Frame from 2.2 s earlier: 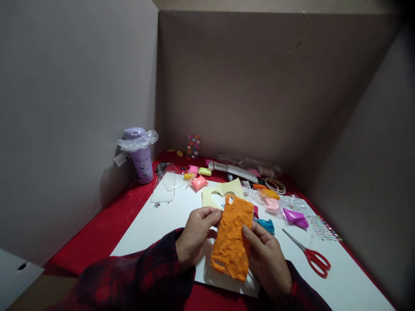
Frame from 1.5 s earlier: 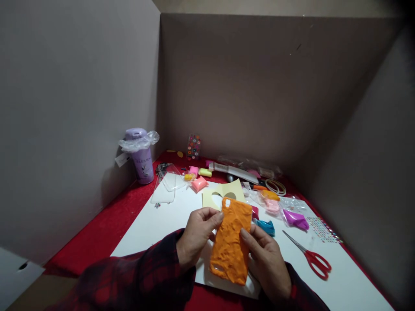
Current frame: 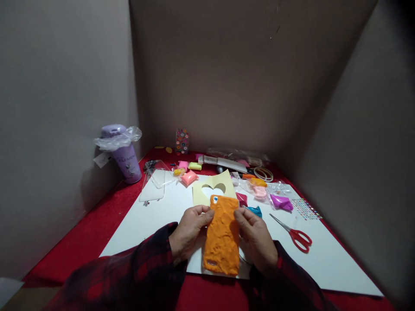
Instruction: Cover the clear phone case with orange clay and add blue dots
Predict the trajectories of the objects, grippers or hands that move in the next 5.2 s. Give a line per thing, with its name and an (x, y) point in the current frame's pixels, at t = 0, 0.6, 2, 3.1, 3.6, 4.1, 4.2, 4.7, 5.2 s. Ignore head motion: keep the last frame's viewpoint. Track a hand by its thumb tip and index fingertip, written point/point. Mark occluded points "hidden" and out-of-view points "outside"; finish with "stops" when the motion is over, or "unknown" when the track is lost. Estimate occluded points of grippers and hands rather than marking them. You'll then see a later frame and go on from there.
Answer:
phone case covered in orange clay: (222, 235) (228, 227) (218, 238) (219, 249) (216, 251) (218, 244) stops
left hand: (217, 210)/(218, 216) (222, 220)/(219, 219) (218, 219)/(215, 211) (220, 221)/(215, 212) (217, 216)/(211, 212) (218, 220)/(212, 211) (219, 222)/(213, 212) (217, 218)/(213, 212) (220, 224)/(214, 211)
right hand: (236, 208)/(232, 213) (234, 211)/(232, 206) (226, 225)/(225, 212) (229, 218)/(230, 212) (226, 220)/(227, 213) (229, 218)/(230, 212) (229, 219)/(229, 212) (226, 223)/(226, 213) (228, 220)/(228, 211)

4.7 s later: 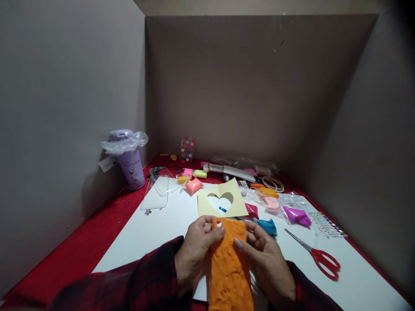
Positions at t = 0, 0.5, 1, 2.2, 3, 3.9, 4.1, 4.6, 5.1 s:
phone case covered in orange clay: (230, 263) (229, 261) (227, 267) (229, 267) (229, 264) (231, 246) (231, 248) (232, 263) (228, 272)
left hand: (228, 231)/(222, 224) (231, 239)/(223, 223) (231, 238)/(223, 223) (233, 239)/(225, 223) (235, 246)/(227, 224) (235, 248)/(227, 226) (235, 248)/(227, 226) (229, 244)/(222, 227) (223, 255)/(224, 237)
right hand: (238, 237)/(237, 225) (240, 234)/(239, 223) (237, 240)/(237, 226) (244, 229)/(244, 222) (243, 231)/(244, 221) (241, 238)/(242, 222) (241, 237)/(242, 221) (242, 232)/(242, 223) (236, 239)/(236, 227)

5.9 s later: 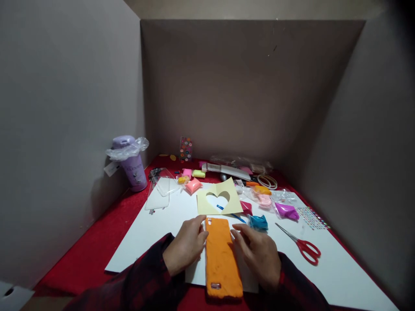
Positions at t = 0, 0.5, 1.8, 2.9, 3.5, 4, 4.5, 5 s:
bag of blue clay: (258, 222) (258, 222) (258, 222) (258, 222) (258, 222) (264, 216) (254, 210) (235, 218)
bag of red clay: (246, 208) (246, 208) (246, 208) hidden (250, 201) stops
left hand: (210, 230)/(214, 223) (209, 225)/(212, 230) (202, 200)/(209, 200) (209, 203)/(211, 205) (210, 202)/(210, 209) (211, 201)/(211, 208) (216, 207)/(217, 212) (230, 230)/(232, 224)
right hand: (235, 230)/(232, 226) (235, 230)/(230, 227) (256, 200)/(252, 198) unknown

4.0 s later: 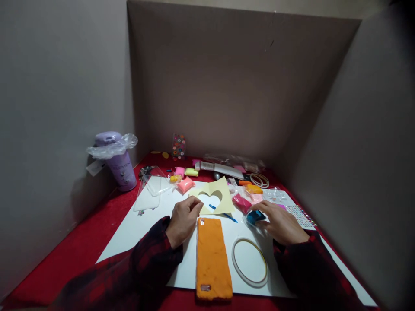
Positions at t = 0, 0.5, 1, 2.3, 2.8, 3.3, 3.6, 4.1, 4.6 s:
bag of blue clay: (255, 217) (246, 212) (225, 221) (241, 212) (240, 221) (239, 224) (238, 224) (230, 226) (228, 229)
left hand: (202, 203)/(202, 210) (208, 209)/(209, 214) (221, 234)/(223, 227) unknown
right hand: (260, 222)/(249, 212) (246, 216)/(243, 212) (226, 227)/(223, 225) (238, 218)/(237, 210) (237, 222)/(236, 213) (235, 224)/(233, 214) (233, 227)/(229, 216) (230, 230)/(223, 217) (230, 233)/(222, 223)

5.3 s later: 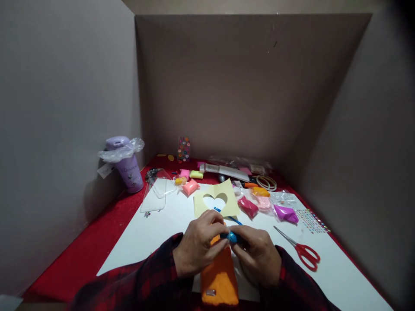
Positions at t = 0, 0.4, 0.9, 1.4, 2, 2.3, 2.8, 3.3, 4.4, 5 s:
left hand: (226, 240)/(232, 235) (227, 231)/(228, 228) (223, 230)/(229, 230) (223, 230)/(226, 232) (226, 231)/(228, 235) (223, 230)/(230, 229) (226, 233)/(229, 234) (223, 234)/(229, 231) (225, 229)/(228, 229) (223, 231)/(228, 232)

